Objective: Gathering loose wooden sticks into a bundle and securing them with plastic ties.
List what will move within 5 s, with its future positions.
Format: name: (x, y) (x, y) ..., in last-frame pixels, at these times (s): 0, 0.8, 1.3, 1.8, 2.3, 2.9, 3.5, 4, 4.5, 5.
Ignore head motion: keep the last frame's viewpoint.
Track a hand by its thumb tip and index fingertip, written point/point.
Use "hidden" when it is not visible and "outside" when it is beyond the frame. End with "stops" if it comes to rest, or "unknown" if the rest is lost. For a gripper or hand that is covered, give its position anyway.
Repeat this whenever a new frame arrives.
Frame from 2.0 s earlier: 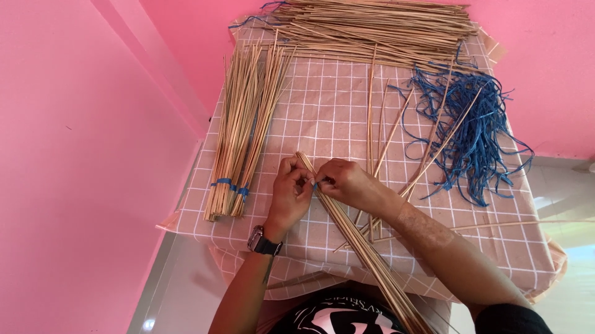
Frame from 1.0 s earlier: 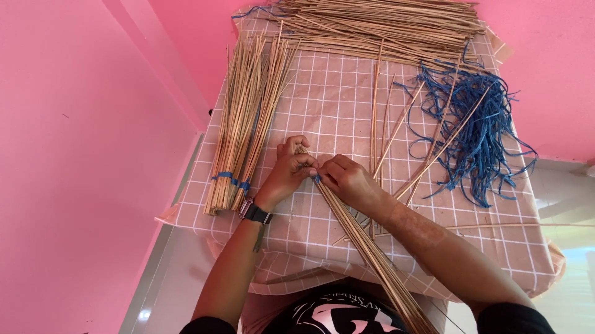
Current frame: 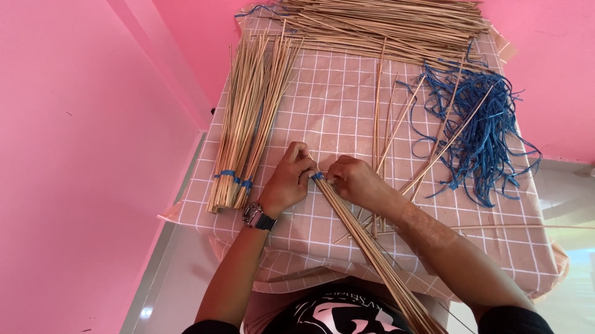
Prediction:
stick bundle with blue tie: (367, 245) (373, 248) (431, 214) (416, 62) (407, 66) (425, 83) (416, 86) (418, 94) (407, 91) (409, 89)
left hand: (312, 170)/(314, 174) (315, 170)/(325, 170) (284, 145)/(293, 139) (312, 183)/(326, 176) (337, 169)/(336, 141) (336, 189)/(323, 167) (303, 185)/(313, 169) (279, 185)/(288, 175) (291, 185)/(297, 175) (386, 190)/(363, 203)
right hand: (334, 182)/(334, 184) (362, 190)/(359, 190) (513, 171)/(498, 163) (381, 155)/(365, 121) (372, 57)/(365, 61) (390, 100)/(386, 110) (371, 120)/(374, 133) (368, 123)/(372, 138) (364, 123)/(368, 136) (390, 98)/(375, 111)

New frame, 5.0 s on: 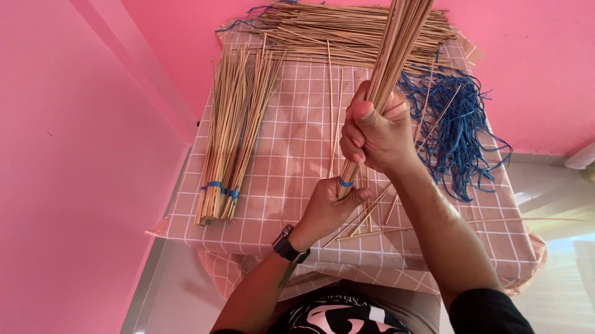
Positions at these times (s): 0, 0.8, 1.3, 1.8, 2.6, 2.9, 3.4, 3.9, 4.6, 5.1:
stick bundle with blue tie: (381, 93) (382, 97) (391, 103) (389, 102) (350, 151) (341, 155) (311, 140) (361, 129) stops
bunch of tied stick bundles: (232, 136) (232, 136) (232, 136) (232, 136) (228, 132) (231, 133) (263, 121) (341, 125) (345, 132) (342, 130)
left hand: (369, 190)/(348, 203) (355, 189)/(345, 192) (271, 179)/(270, 169) (234, 171)/(237, 166) (248, 169)/(205, 140) (253, 161)/(209, 136) (276, 158)/(247, 130) (308, 160)/(307, 139) (212, 195)/(210, 175) (305, 205)/(316, 184)
right hand: (362, 101)/(351, 115) (338, 125)/(341, 135) (347, 140)/(351, 149) (348, 142)/(351, 144) (338, 169)/(344, 149) (334, 172)/(331, 154) (309, 160)/(301, 138) (337, 140)/(328, 135) (348, 135)/(327, 130) (346, 139)/(326, 134)

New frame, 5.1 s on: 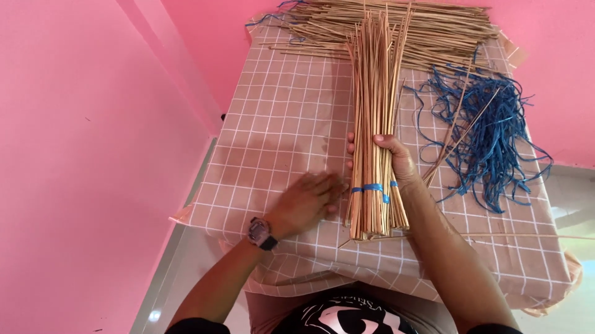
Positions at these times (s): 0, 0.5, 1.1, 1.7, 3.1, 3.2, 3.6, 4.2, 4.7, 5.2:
stick bundle with blue tie: (390, 130) (395, 125) (397, 135) (281, 143) (258, 141) stops
bunch of tied stick bundles: (371, 130) (376, 124) (377, 133) (264, 144) (241, 136) stops
small bunch of loose sticks: (391, 150) (391, 150) (391, 150) (391, 150) (391, 150) (391, 150) (391, 150) (386, 161) (388, 163) (359, 157)
thin wooden stick: (493, 236) (493, 236) (493, 236) (493, 236) (493, 236) (493, 236) (493, 236) (533, 234) (546, 223) hidden
left hand: (327, 204)/(338, 183) (224, 138)/(201, 127) (235, 119)/(231, 107) (256, 125)/(261, 129) (256, 116)/(225, 118) (252, 115)/(222, 115) (297, 154)/(293, 154) (434, 195)/(419, 181) (432, 196)/(423, 193) (366, 158)/(362, 166)
right hand: (374, 139)/(353, 133) (380, 132)/(357, 123) (375, 143)/(357, 135) (246, 152)/(256, 138) (251, 168)/(269, 136) (277, 175)/(285, 143) (453, 227)/(443, 206) (492, 238)/(484, 232) (525, 248)/(500, 220) (423, 134)/(411, 138)

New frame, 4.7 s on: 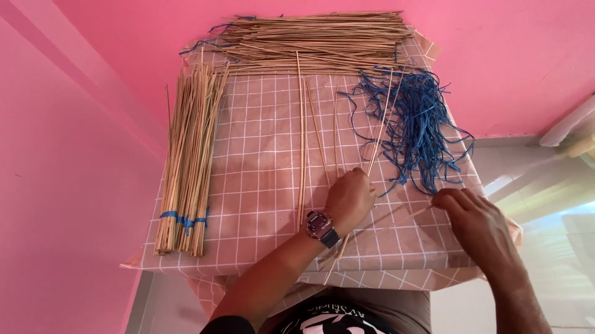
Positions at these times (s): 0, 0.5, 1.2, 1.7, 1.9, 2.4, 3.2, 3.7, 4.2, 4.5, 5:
pile of blue plastic ties: (418, 123) (418, 123) (418, 123) (418, 123) (418, 123) (403, 121) (359, 39) stops
small bunch of loose sticks: (335, 167) (310, 165) (318, 167) (324, 166) (330, 162) stops
left hand: (374, 192)/(365, 191) (309, 167)/(308, 174) (310, 154)/(308, 156) (321, 148)/(318, 143) (342, 142)/(337, 129) (389, 107)/(375, 112) (298, 96)/(304, 95) (284, 92)/(290, 89) (282, 89)/(289, 86) stops
right hand: (460, 225)/(434, 203) (351, 137)/(342, 141) (333, 152)/(332, 152) (362, 136)/(361, 131) (433, 99)/(446, 88) (402, 102)/(406, 93) (387, 60)/(397, 48) (327, 21)/(325, 8) (305, 33)/(312, 18) (312, 39)/(310, 28) (256, 11)/(261, 18)

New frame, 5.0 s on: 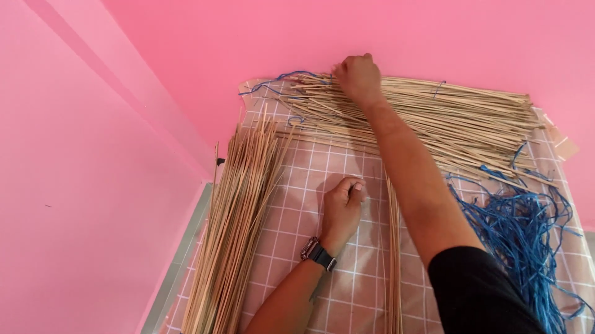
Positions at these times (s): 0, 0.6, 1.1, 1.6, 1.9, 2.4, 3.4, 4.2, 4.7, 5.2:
blue plastic tie strip: (302, 73) (353, 70) (342, 73) (347, 66) (361, 58) outside hidden hidden hidden hidden
short blue tie scrap: (438, 89) (438, 89) (438, 89) (438, 89) (438, 89) (438, 89) (431, 93) (448, 86) (427, 71) (532, 82)
left hand: (357, 187)/(365, 185) (356, 185)/(365, 183) (355, 186)/(364, 185) (352, 185)/(362, 184) (351, 183)/(361, 183) stops
right hand: (338, 67)/(342, 73) (386, 61)/(381, 62) (370, 76)/(366, 73) (368, 66)/(367, 61) (384, 59)/(379, 51) (545, 244)/(531, 226) (414, 87)/(415, 87) (439, 79)/(449, 97) (432, 67)/(426, 72) outside

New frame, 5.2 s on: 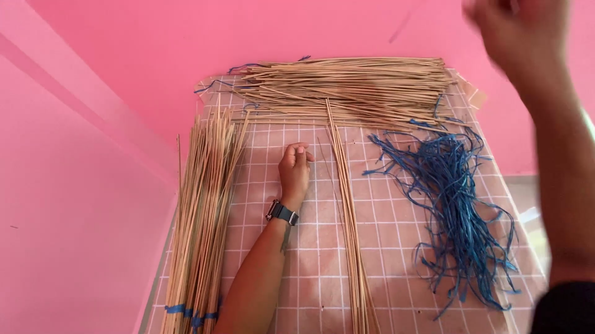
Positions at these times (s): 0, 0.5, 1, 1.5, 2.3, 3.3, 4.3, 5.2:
blue plastic tie strip: (246, 66) (246, 66) (252, 71) (294, 29) hidden hidden hidden hidden
blue plastic tie strip: (215, 83) (215, 83) (215, 83) (215, 83) (219, 70) (238, 86) (241, 40) hidden
single wooden stick: hidden hidden hidden (377, 52) (426, 134) stops
left hand: (300, 147)/(308, 146) (299, 61)/(302, 55) (300, 70)/(302, 66) (328, 16)/(333, 9) (223, 69)/(230, 62) (237, 90)/(238, 87) (202, 64)/(209, 54) (424, 193)/(419, 161)
right hand: (481, 32)/(489, 57) (454, 221)/(458, 215) (452, 217)/(453, 214) (469, 213)/(482, 204) (457, 229)/(477, 196) (454, 230)/(468, 199) (453, 232)/(460, 205) (484, 244)/(487, 198)

